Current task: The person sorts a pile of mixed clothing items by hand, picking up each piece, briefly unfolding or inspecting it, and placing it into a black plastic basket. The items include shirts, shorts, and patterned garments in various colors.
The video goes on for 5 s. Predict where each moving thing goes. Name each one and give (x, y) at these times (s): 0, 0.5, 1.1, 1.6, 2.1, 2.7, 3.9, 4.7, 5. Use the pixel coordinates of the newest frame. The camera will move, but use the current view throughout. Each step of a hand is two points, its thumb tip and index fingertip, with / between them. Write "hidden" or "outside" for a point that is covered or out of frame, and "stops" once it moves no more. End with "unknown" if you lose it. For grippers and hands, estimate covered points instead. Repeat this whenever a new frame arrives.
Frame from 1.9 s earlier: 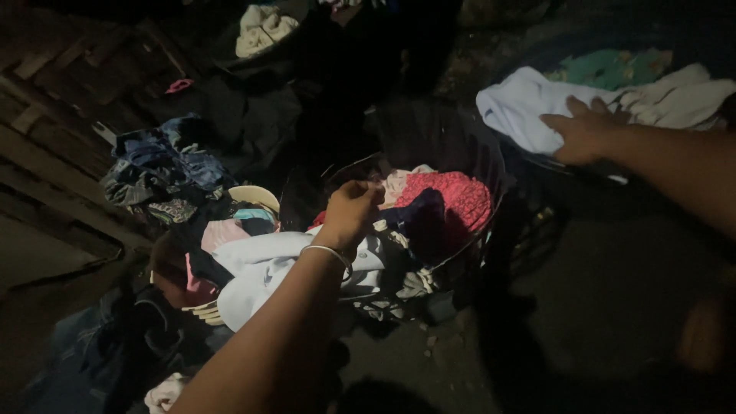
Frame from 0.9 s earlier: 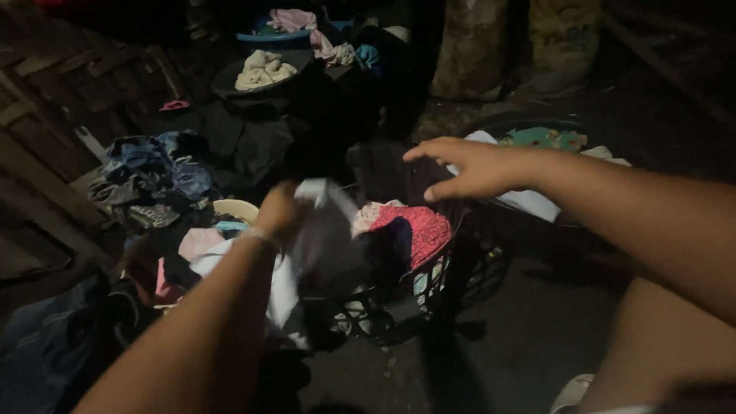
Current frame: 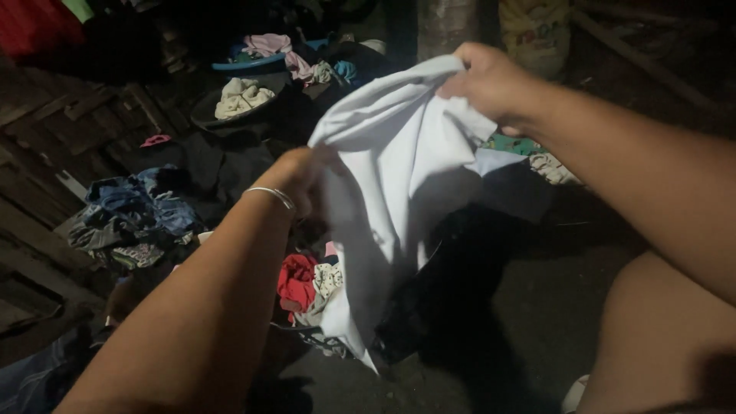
plain white garment: (385, 178) (383, 129) (465, 95) (472, 151) (488, 155) (485, 158) (408, 186) stops
white polka-dot garment: (328, 279) (328, 279) (328, 279) (328, 279) (328, 279) (328, 279) (328, 279) (316, 249) (310, 226)
left hand: (339, 135)/(344, 161) (339, 67)/(369, 61) (337, 161)/(345, 164) (334, 184)/(344, 185) (344, 199)/(358, 201) (343, 211)/(355, 213) (299, 271)/(295, 253) (318, 262)/(299, 220) (323, 252)/(325, 223)
right hand: (436, 93)/(437, 78) (427, 155)/(436, 143) (519, 69)/(513, 53) (480, 190)/(473, 169) (514, 198)/(500, 189) (507, 199)/(507, 194) (363, 255)/(349, 252) (306, 223)/(303, 218) (287, 141)/(283, 135)

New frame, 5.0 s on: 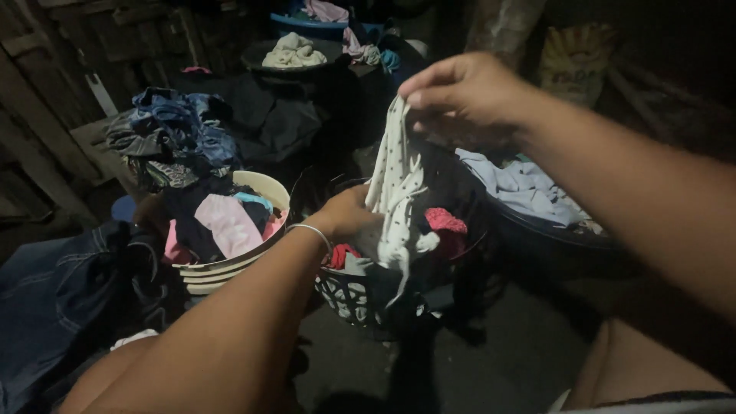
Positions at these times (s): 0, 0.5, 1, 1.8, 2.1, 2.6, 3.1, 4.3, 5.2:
white polka-dot garment: (396, 190) (408, 214) (414, 194) (396, 197) (404, 202) (398, 212) (378, 210) (430, 227) (553, 134)
left hand: (384, 219)/(387, 194) (367, 178)/(380, 177) (396, 187)/(361, 140) (358, 162)/(334, 156) (366, 160)/(345, 147) (352, 169)/(353, 156) (340, 172)/(345, 163) (405, 147)/(410, 155) (408, 166)/(413, 170)
right hand: (418, 102)/(410, 97) (432, 172)/(439, 158) (443, 178)/(433, 157) (451, 145)/(451, 135) (471, 139)/(449, 146) (439, 178)/(419, 177) (432, 159)/(430, 163) (448, 213)/(447, 199) (568, 106)/(565, 110)

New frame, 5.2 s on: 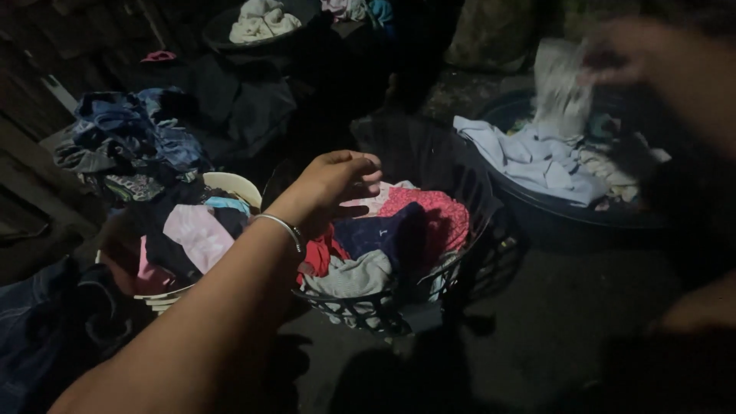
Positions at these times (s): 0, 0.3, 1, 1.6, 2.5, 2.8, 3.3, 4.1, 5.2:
white polka-dot garment: (561, 90) (549, 99) (513, 126) stops
red garment: (321, 253) (321, 253) (321, 253) (321, 253) (321, 253) (321, 253) (287, 234) (329, 173) (381, 227)
left hand: (368, 162)/(377, 165) (364, 176)/(369, 180) (326, 228)/(332, 219) (318, 231)/(323, 220) (301, 269)/(301, 260) (291, 275)/(279, 275) (279, 255)/(278, 242) (328, 194)/(331, 183) (363, 155)/(387, 168)
right hand: (581, 50)/(578, 55) (516, 128)/(511, 121) (392, 227)/(380, 218) (380, 281)/(383, 260) (354, 257)/(341, 247) (323, 255)/(303, 247) (328, 237)/(312, 232) (369, 91)/(353, 72) (393, 206)/(415, 180)

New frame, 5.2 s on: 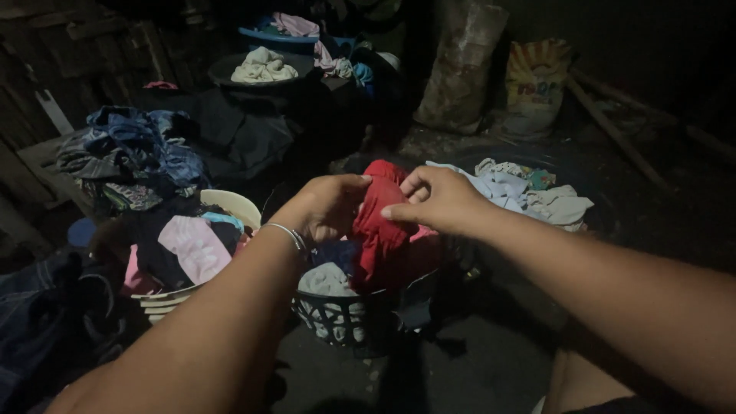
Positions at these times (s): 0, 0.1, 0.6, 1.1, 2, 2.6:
red garment: (383, 228) (382, 227) (390, 216) (381, 201) (441, 226) (512, 184)
left hand: (366, 178)/(383, 190) (364, 177)/(383, 188) (342, 169)/(357, 182) (308, 162)/(334, 159) (367, 191)/(367, 192) (431, 170)/(436, 172)
right hand: (390, 216)/(406, 199) (394, 210)/(405, 195) (420, 185)/(424, 185) (456, 145)/(458, 146) (490, 158)/(485, 163) (589, 105)/(580, 110)

